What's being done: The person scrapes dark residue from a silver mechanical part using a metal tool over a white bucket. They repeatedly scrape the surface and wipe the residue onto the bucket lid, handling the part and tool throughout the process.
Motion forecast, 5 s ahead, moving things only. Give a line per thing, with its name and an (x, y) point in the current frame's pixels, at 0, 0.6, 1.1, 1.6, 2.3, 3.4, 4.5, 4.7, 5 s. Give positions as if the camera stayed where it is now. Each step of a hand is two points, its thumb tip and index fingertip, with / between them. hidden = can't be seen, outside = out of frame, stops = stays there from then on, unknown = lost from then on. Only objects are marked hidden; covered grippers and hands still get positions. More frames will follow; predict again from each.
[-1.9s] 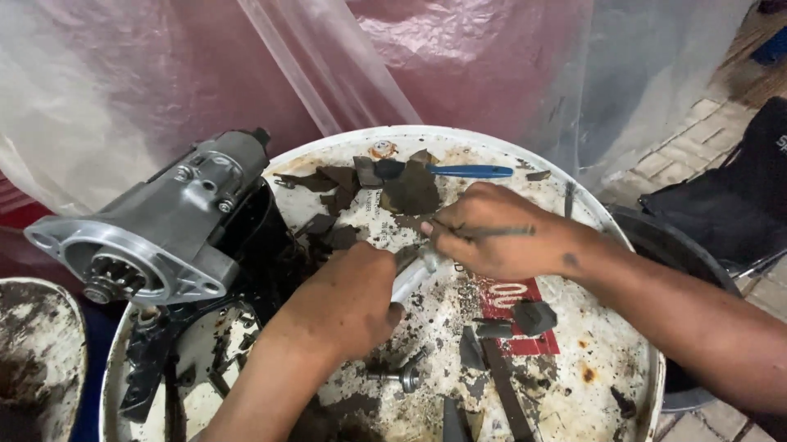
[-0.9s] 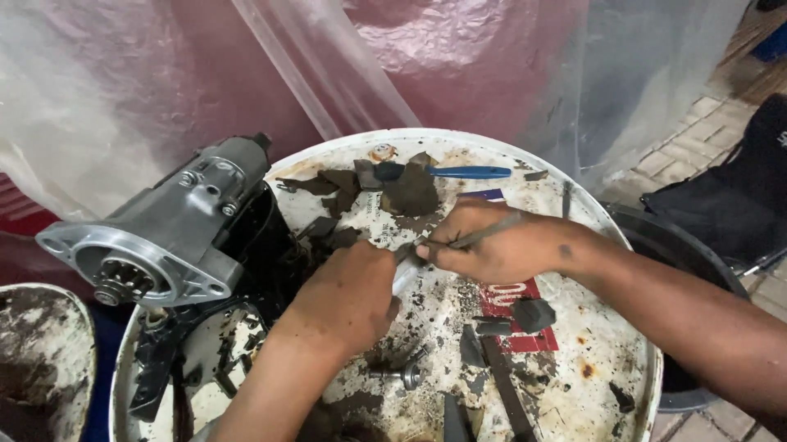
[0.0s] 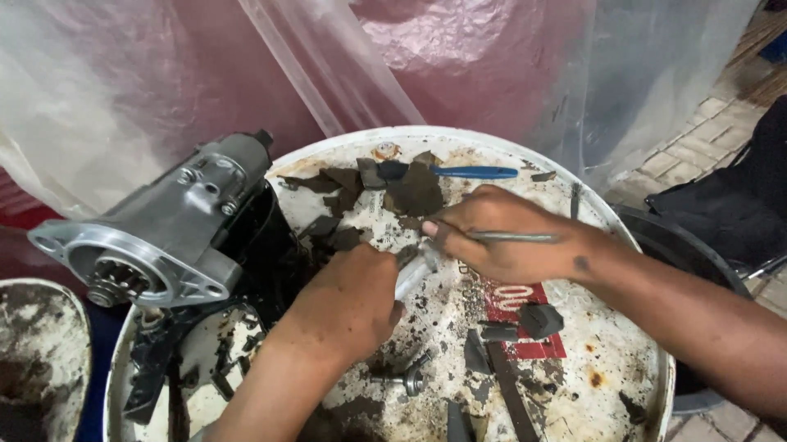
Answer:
thin metal rod tool: (502, 237) (505, 250) (485, 260) (492, 251) (495, 201) (414, 209) (418, 177) (402, 194) (408, 190)
silver fork tube: (408, 280) (405, 280) (404, 281) (402, 277) (343, 347) (389, 287) stops
dark sandpaper strip: (408, 253) (405, 250) (407, 253) (405, 251) (400, 256) (387, 270) (392, 259) hidden hidden
left hand: (392, 303)/(377, 311) (392, 308)/(384, 309) (394, 306)/(378, 319) (392, 308)/(380, 303) (409, 289)/(381, 296) (426, 297)/(412, 267) (415, 293)/(397, 290) (411, 296)/(393, 299) (412, 292)/(391, 301)
right hand: (435, 238)/(451, 265) (426, 253)/(440, 274) (437, 274)/(461, 295) (436, 254)/(458, 278) (435, 187)/(461, 224) (367, 231)/(415, 257) (376, 184)/(418, 209) (368, 215)/(405, 253) (369, 206)/(410, 245)

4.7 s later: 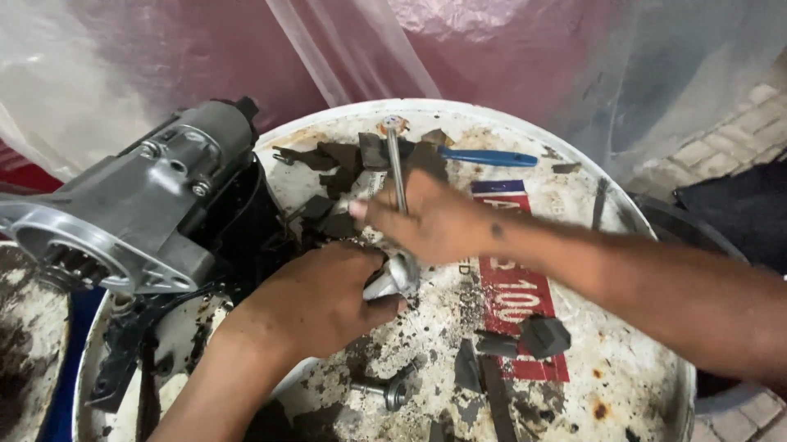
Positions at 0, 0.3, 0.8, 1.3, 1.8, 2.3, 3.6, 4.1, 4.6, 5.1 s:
thin metal rod tool: (398, 187) (406, 182) (407, 196) (423, 176) (405, 186) (418, 205) (414, 184) (403, 236) (412, 201) (415, 193)
left hand: (400, 301)/(381, 301) (402, 297)/(379, 303) (401, 303)/(385, 293) (404, 302)/(385, 292) (410, 300)/(386, 293) (403, 301)/(373, 298) (400, 306)/(364, 308) (401, 303)/(374, 310) (401, 304)/(349, 315) (396, 312)/(347, 307)
right hand: (359, 207)/(397, 254) (361, 197)/(403, 244) (353, 223)/(403, 251) (363, 194)/(415, 225) (349, 197)/(362, 235) (360, 203)/(397, 245) (362, 182)/(394, 227) (341, 240)/(387, 267) (340, 220)/(399, 244) (340, 222)/(407, 237)

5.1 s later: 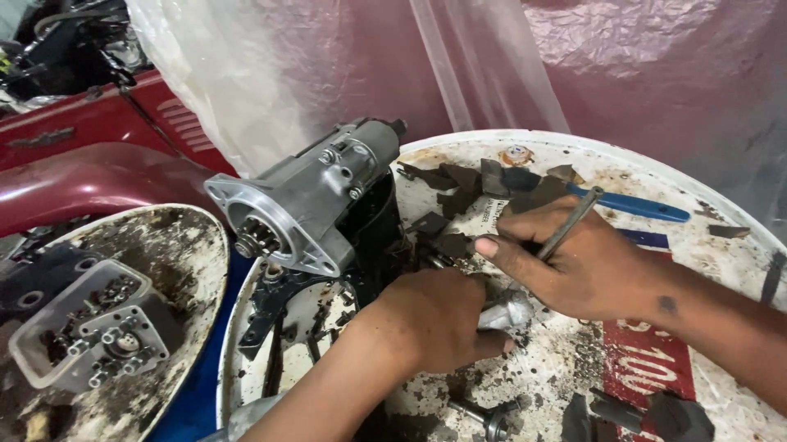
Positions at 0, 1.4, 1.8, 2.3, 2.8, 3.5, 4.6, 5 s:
thin metal rod tool: (561, 233) (563, 251) (527, 275) (529, 301) (514, 301) (523, 307) (538, 320) (533, 349)
silver fork tube: (494, 318) (485, 324) (475, 325) (404, 371) (406, 371) (411, 368) (408, 372) (402, 370)
left hand: (516, 346)/(461, 327) (487, 347)/(486, 298) (499, 357)/(495, 317) (499, 360)/(496, 329) (495, 363)/(487, 312) (497, 360)/(493, 315) (490, 361)/(489, 320) (481, 354)/(482, 324)
right hand: (479, 246)/(542, 274) (489, 263)/(492, 300) (469, 286)/(507, 314) (460, 310)/(511, 325) (462, 317)/(507, 339) (463, 316)/(500, 330) (467, 322)/(462, 322) (463, 343)/(488, 350)

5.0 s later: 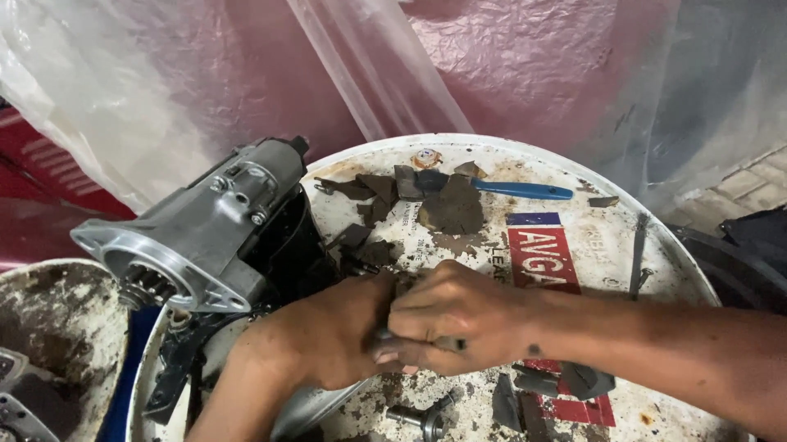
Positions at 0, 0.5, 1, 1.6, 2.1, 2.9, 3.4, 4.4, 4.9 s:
thin metal rod tool: (450, 344) (447, 345) (467, 252) (478, 259) (454, 310) (439, 325) (424, 324) (434, 222) (434, 261)
dark sandpaper strip: hidden hidden (396, 298) (399, 295) hidden hidden hidden (407, 286) (406, 289)
left hand: (405, 359)/(405, 329) (409, 363)/(403, 346) (407, 373)/(402, 333) (410, 374)/(403, 333) (416, 367)/(407, 336) (399, 365)/(404, 328) (406, 371)/(409, 331) (422, 368)/(403, 320) (427, 370)/(412, 318)
right hand: (383, 354)/(410, 354) (384, 351)/(393, 349) (402, 269)/(402, 294) (401, 255)/(427, 289) (390, 320)/(380, 332) (381, 361)/(378, 358) (381, 358)/(390, 362) (387, 245)/(417, 274) (384, 274)/(425, 296)

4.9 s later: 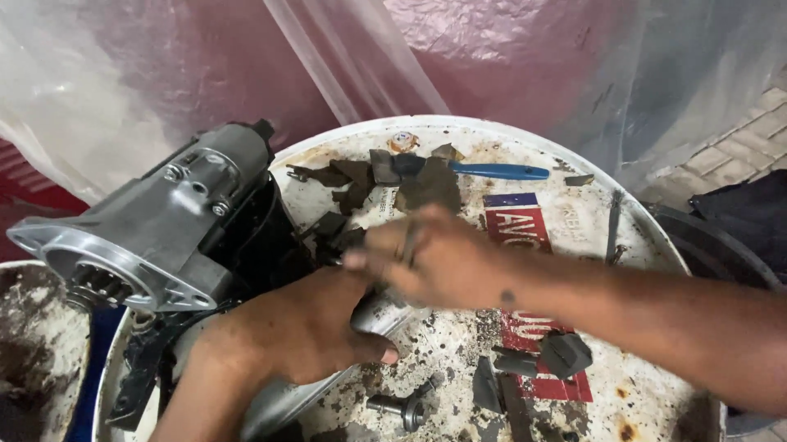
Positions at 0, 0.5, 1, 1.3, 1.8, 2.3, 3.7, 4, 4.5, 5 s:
thin metal rod tool: (408, 246) (405, 217) (404, 244) (404, 231) (412, 199) (397, 241) (411, 201) (410, 194) (395, 235) (445, 177)
left hand: (405, 357)/(389, 306) (402, 354)/(396, 299) (400, 357)/(387, 299) (405, 355)/(384, 310) (400, 351)/(366, 327) (405, 354)/(397, 294) (401, 351)/(373, 322) (402, 350)/(371, 325) (403, 347)/(402, 276) (402, 351)/(382, 306)
right hand: (356, 261)/(401, 283) (358, 238)/(398, 276) (352, 261)/(398, 297) (353, 248)/(400, 286) (367, 216)/(394, 254) (347, 269)/(397, 303) (365, 216)/(393, 252) (365, 207)/(395, 245) (345, 271)/(393, 295) (386, 187)/(435, 218)

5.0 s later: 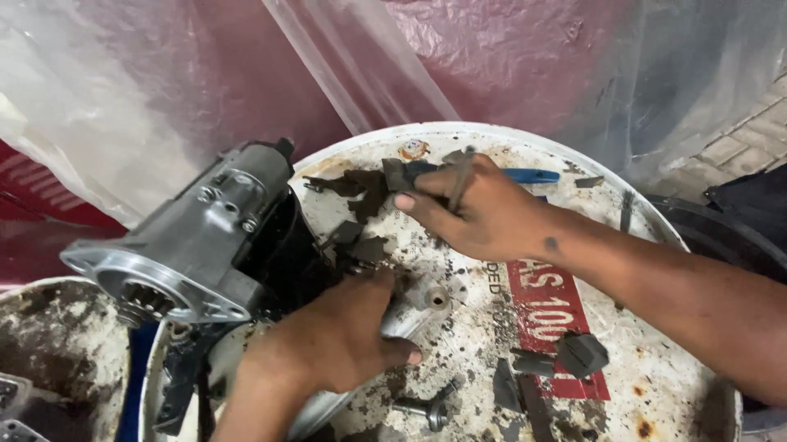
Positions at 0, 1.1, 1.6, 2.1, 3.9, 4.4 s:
thin metal rod tool: (457, 190) (451, 203) (464, 183) (498, 131) (431, 286) (421, 252)
silver fork tube: (334, 398) (408, 298) (393, 323) (384, 338) (258, 421) (258, 421)
left hand: (423, 356)/(401, 313) (433, 268)/(419, 277) (416, 268)/(400, 270) (427, 281)/(402, 284) (543, 351)/(501, 345) (302, 265)/(302, 257)
right hand: (402, 202)/(449, 229) (396, 218)/(429, 242) (407, 199)/(441, 225) (446, 131)/(442, 175) (374, 298)/(381, 283) (391, 271)/(384, 263)

